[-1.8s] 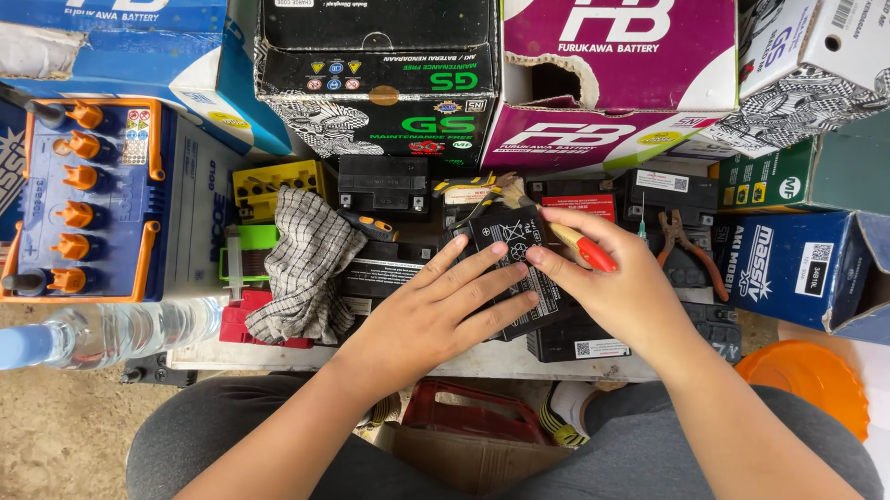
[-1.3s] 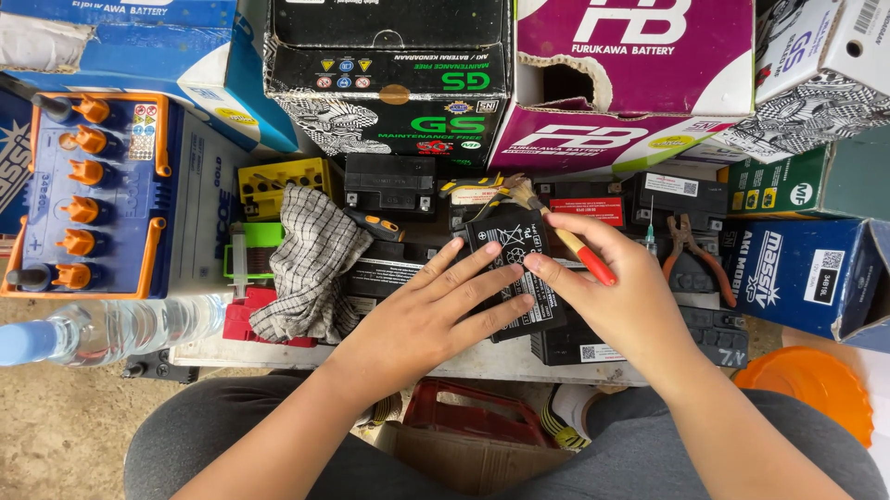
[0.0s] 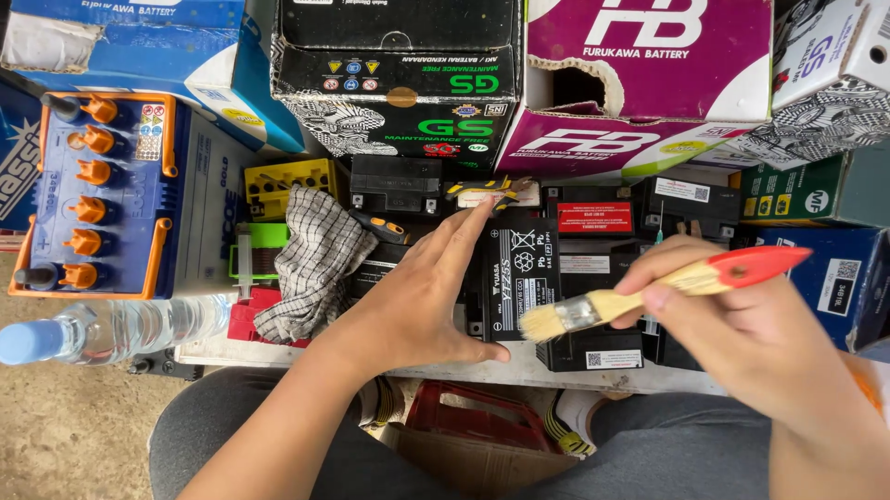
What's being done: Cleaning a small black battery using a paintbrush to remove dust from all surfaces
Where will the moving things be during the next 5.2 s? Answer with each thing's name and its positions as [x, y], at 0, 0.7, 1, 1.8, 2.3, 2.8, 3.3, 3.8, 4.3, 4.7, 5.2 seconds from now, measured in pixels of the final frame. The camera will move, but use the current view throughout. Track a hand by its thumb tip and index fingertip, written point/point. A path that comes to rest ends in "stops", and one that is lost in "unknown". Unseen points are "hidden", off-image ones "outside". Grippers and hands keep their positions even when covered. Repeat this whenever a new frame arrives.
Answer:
wooden paintbrush with red-tipped handle: [665, 290] [614, 302] [635, 269] [591, 253] [655, 224] [640, 230] [675, 251] [645, 303] [673, 222] [631, 239] [677, 236]
left hand: [502, 367]/[491, 198] [487, 361]/[494, 202] [496, 363]/[490, 192] [496, 358]/[469, 183] [492, 360]/[472, 195] [488, 361]/[485, 200] stops
right hand: [652, 293]/[619, 294] [598, 305]/[577, 301] [618, 269]/[607, 255] [579, 264]/[571, 241] [645, 223]/[635, 211] [630, 233]/[611, 220] [656, 255]/[639, 246] [638, 304]/[620, 314] [663, 224]/[659, 202] [623, 244]/[608, 229] [662, 237]/[653, 223]

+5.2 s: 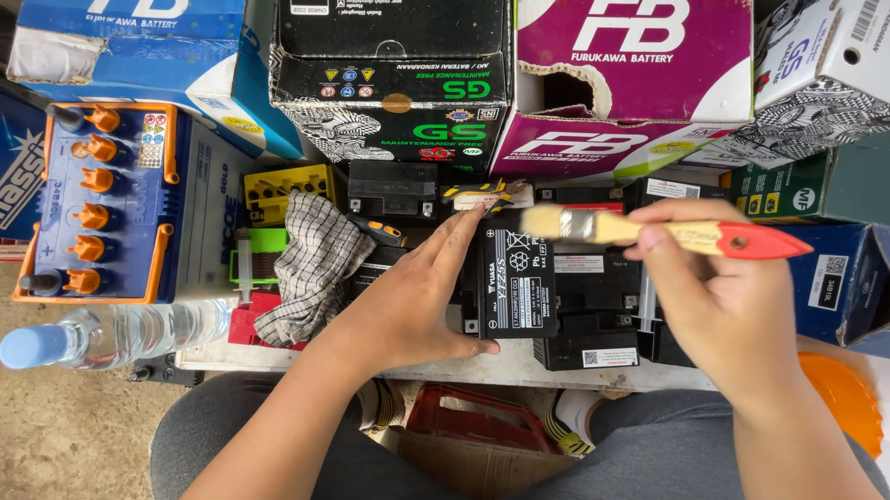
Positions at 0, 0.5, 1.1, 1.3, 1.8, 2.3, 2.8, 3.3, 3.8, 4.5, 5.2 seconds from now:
wooden paintbrush with red-tipped handle: [665, 233] [619, 252] [618, 255] [619, 255] [662, 239] [624, 237] [662, 225] [601, 258] [632, 254] [631, 250] [621, 273]
right hand: [650, 234]/[641, 220] [611, 256]/[598, 239] [607, 260]/[595, 240] [605, 261]/[596, 241] [644, 231]/[638, 224] [614, 243]/[604, 225] [650, 223]/[640, 215] [589, 272]/[578, 255] [621, 255]/[605, 246] [615, 255]/[606, 236] [612, 266]/[598, 273]

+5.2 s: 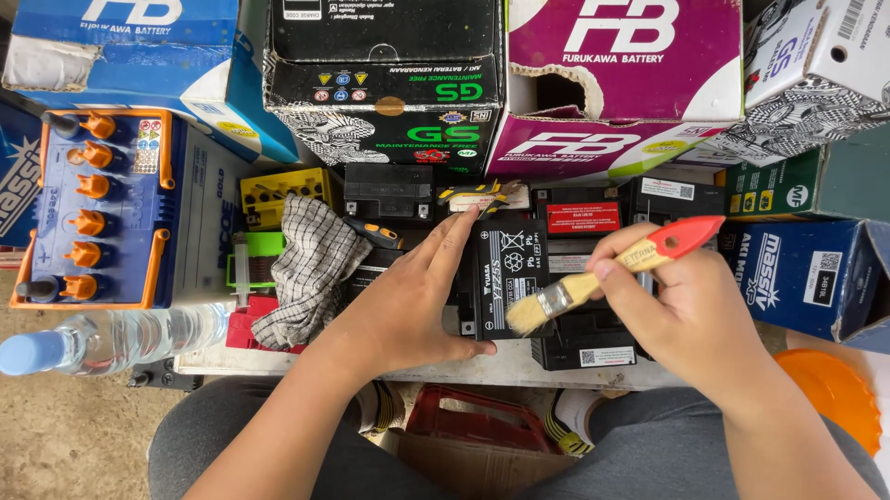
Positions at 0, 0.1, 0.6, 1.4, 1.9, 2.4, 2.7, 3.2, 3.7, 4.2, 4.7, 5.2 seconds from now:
wooden paintbrush with red-tipped handle: [615, 271] [625, 253] [635, 252] [646, 229] [636, 278] [646, 232] [637, 270] [636, 236] [624, 265] [635, 267] [622, 270] [629, 248]
right hand: [605, 264]/[592, 272] [615, 250]/[599, 255] [622, 250]/[608, 245] [630, 232]/[621, 221] [621, 270]/[619, 288] [627, 236]/[619, 225] [626, 264]/[608, 278] [617, 240]/[610, 224] [609, 262]/[599, 270] [617, 263]/[605, 274] [609, 262]/[594, 268] [613, 249]/[603, 236]

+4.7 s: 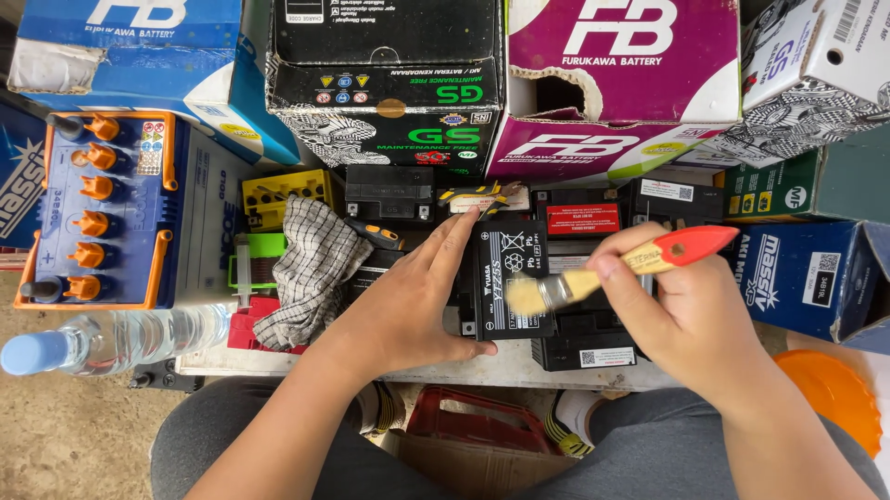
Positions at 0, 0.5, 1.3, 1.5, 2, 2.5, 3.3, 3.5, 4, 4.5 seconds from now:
wooden paintbrush with red-tipped handle: [622, 269] [628, 248] [600, 282] [600, 267] [635, 240] [635, 232] [622, 237] [633, 228] [621, 240] [676, 223]
right hand: [609, 262]/[594, 268] [613, 249]/[602, 236] [589, 274]/[578, 282] [590, 264]/[578, 267] [621, 238]/[608, 228] [621, 234]/[613, 220] [610, 239]/[597, 226] [620, 232]/[611, 216] [609, 241]/[599, 229] [660, 217]/[647, 222]

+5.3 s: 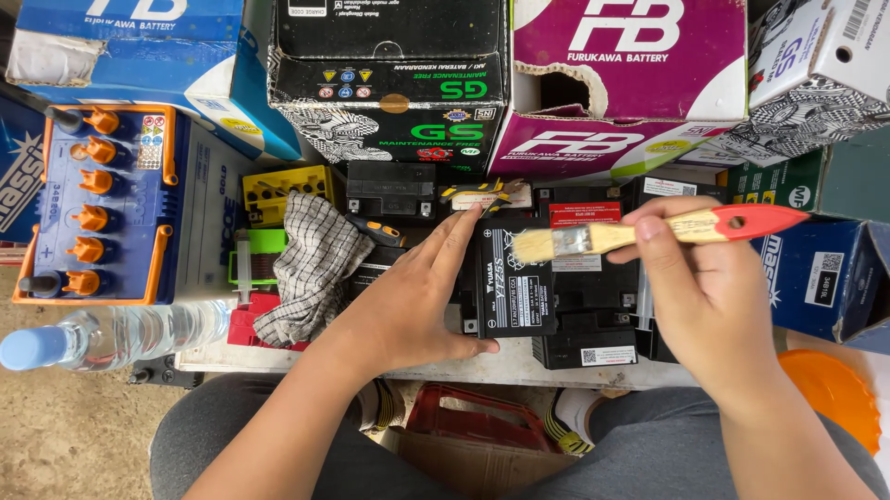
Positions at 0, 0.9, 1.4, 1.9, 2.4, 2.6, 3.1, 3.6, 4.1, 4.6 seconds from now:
small black Yuasa battery: [512, 278] [511, 277] [511, 277] [513, 275] [520, 271] [521, 273] [532, 248] [520, 249] [524, 280] [523, 279]
wooden paintbrush with red-tipped handle: [659, 232] [637, 226] [633, 221] [567, 233] [583, 224] [587, 222] [605, 224] [596, 234] [702, 255] [751, 240]
left hand: [487, 357]/[476, 203] [509, 334]/[470, 198] [495, 263]/[458, 201] [502, 259]/[479, 219] [518, 246]/[495, 199] [515, 253]/[492, 199] [525, 273]/[490, 191] [514, 294]/[476, 189] [509, 334]/[486, 200] [510, 331]/[484, 197]
right hand: [648, 223]/[627, 224] [627, 226]/[616, 219] [616, 232]/[602, 216] [556, 248]/[547, 222] [571, 227]/[557, 203] [576, 232]/[559, 208] [591, 243]/[580, 214] [581, 264]/[571, 233] [744, 243]/[681, 247] [805, 220]/[761, 233]

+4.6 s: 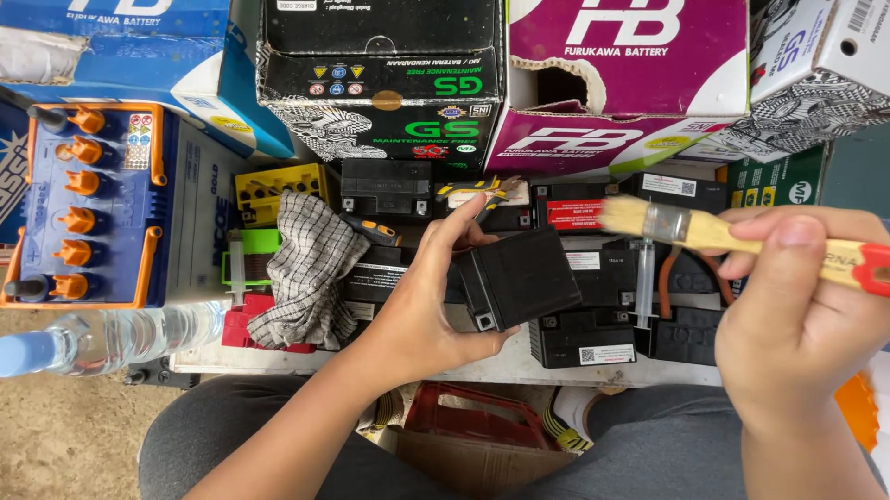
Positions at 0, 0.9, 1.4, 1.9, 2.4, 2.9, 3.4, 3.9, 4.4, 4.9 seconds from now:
wooden paintbrush with red-tipped handle: [751, 242] [642, 261] [637, 284] [651, 290] [724, 270] [752, 249] [683, 277] [671, 282] [742, 242] [694, 261]
left hand: [507, 333]/[480, 197] [507, 337]/[473, 193] [511, 338]/[483, 196] [495, 342]/[495, 211] stops
right hand: [807, 221]/[761, 234] [644, 242]/[612, 246] [631, 281]/[603, 273] [648, 270]/[611, 283] [775, 238]/[737, 262] [754, 215]/[725, 232] [670, 254]/[641, 266] [670, 266]/[636, 270] [761, 204]/[732, 228] [686, 234]/[650, 248]

